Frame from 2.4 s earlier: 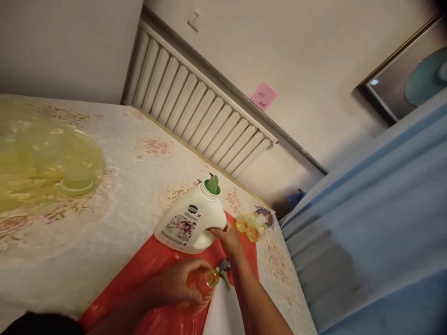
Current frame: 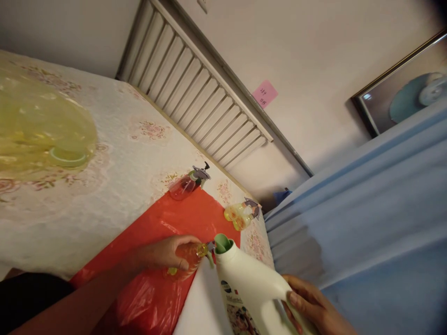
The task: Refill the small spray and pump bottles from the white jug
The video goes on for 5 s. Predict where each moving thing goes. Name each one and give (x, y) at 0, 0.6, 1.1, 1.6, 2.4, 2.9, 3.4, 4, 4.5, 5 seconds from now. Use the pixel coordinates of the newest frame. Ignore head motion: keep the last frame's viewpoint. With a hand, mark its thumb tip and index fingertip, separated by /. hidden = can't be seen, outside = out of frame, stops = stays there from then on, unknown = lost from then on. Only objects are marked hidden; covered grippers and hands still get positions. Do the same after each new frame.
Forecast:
white detergent jug with green spout: (255, 294) (258, 306) stops
right hand: (287, 292)/(275, 301) (285, 301)/(264, 285) (286, 299)/(264, 283) (287, 297)/(265, 281) stops

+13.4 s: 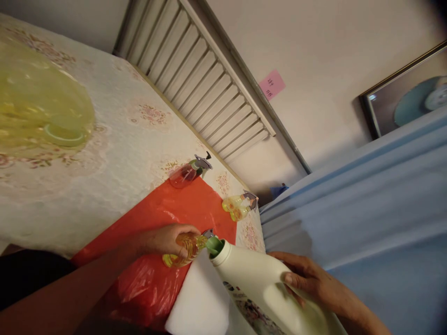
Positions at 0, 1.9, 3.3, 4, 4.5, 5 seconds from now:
white detergent jug with green spout: (261, 288) (200, 195) (179, 205) stops
small clear yellow spray bottle: (184, 248) (187, 248) (187, 256) stops
left hand: (185, 257)/(201, 239) (184, 260)/(201, 238) (190, 260)/(189, 237) (188, 254)/(186, 235) (185, 253)/(179, 233) (187, 257)/(186, 237)
right hand: (283, 275)/(262, 261) (219, 211)/(219, 199) (226, 233)/(223, 232) (214, 261)/(211, 259) stops

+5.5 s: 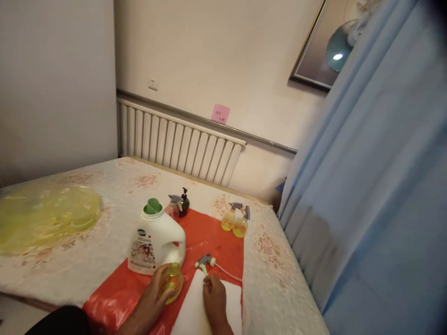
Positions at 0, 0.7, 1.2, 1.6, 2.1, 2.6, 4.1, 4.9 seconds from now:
grey trigger spray head with tube: (205, 261) (205, 260) (223, 227) (223, 227) (206, 235) (183, 260) (177, 265) (175, 261)
right hand: (210, 285)/(205, 284) (213, 260)/(208, 261) (217, 233)/(217, 228) (208, 232)/(214, 227) (193, 240)/(196, 237) (175, 269)/(175, 259) (171, 276)/(172, 266) (172, 276)/(171, 262)

